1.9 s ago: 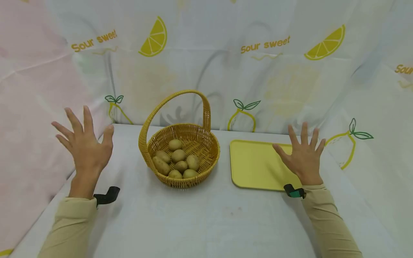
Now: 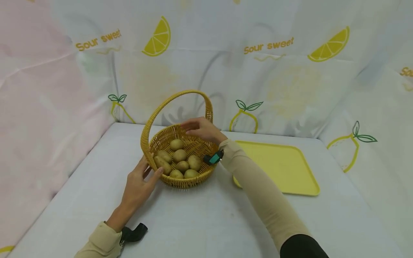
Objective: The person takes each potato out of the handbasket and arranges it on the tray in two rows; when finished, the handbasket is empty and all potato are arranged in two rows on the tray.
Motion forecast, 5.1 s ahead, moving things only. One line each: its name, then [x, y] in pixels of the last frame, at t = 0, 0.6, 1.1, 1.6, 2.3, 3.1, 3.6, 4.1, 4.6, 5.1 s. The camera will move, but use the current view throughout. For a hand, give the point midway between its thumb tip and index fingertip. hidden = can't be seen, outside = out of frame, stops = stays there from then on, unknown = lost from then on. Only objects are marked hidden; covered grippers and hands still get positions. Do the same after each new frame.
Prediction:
small yellow-brown potato: [177, 145] [177, 145] [178, 145] [179, 141] [184, 135] [197, 132] [209, 131] [226, 136] [235, 139] [238, 144]
right hand: [179, 129] [174, 137] [174, 145] [173, 140] [178, 135] [192, 132] [205, 131] [221, 136] [231, 138] [234, 143]

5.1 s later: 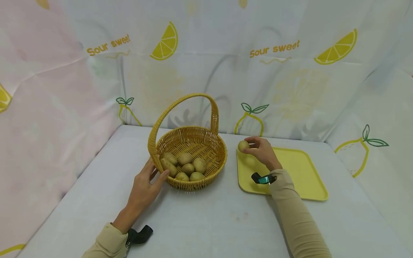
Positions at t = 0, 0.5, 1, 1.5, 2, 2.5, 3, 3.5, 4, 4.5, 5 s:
right hand: [239, 145] [242, 148] [242, 148] [242, 142] [220, 130] [192, 135] [183, 142] [180, 148] [180, 156] [180, 157] [181, 150]

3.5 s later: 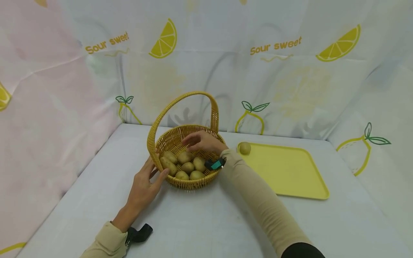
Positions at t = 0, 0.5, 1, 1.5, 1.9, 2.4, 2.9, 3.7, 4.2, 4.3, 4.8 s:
small yellow-brown potato: [185, 157] [184, 156] [185, 156] [186, 149] [186, 146] [188, 145] [193, 142] [207, 142] [213, 141] [214, 141] [219, 141]
right hand: [180, 147] [181, 155] [180, 155] [181, 149] [181, 146] [183, 145] [188, 141] [202, 142] [208, 140] [209, 140] [215, 140]

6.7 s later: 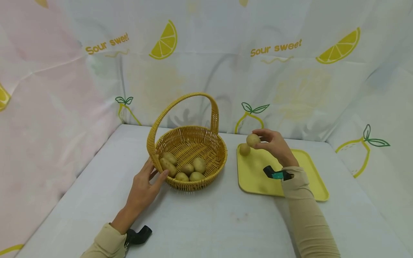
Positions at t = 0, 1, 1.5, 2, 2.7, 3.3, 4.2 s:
small yellow-brown potato: [253, 140] [259, 147] [258, 150] stops
right hand: [250, 139] [256, 146] [255, 149] [255, 150] [256, 148] [252, 136] [196, 148]

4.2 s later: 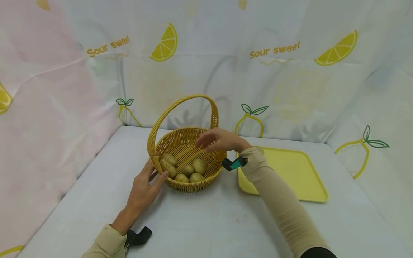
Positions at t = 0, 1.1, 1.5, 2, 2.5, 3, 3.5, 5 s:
small yellow-brown potato: [199, 166] [194, 162] [192, 162] [191, 159] [196, 148] [211, 145] [221, 145] [247, 146]
right hand: [196, 149] [187, 162] [185, 163] [185, 161] [190, 150] [205, 146] [215, 146] [242, 147]

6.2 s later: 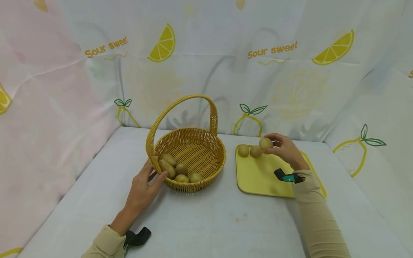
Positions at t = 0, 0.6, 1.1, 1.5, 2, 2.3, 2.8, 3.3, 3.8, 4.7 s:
small yellow-brown potato: [265, 145] [269, 147] [272, 151] [271, 153] stops
right hand: [260, 144] [265, 146] [267, 150] [267, 152] [266, 153] [266, 152] [266, 152] [263, 143] [252, 137] [196, 139]

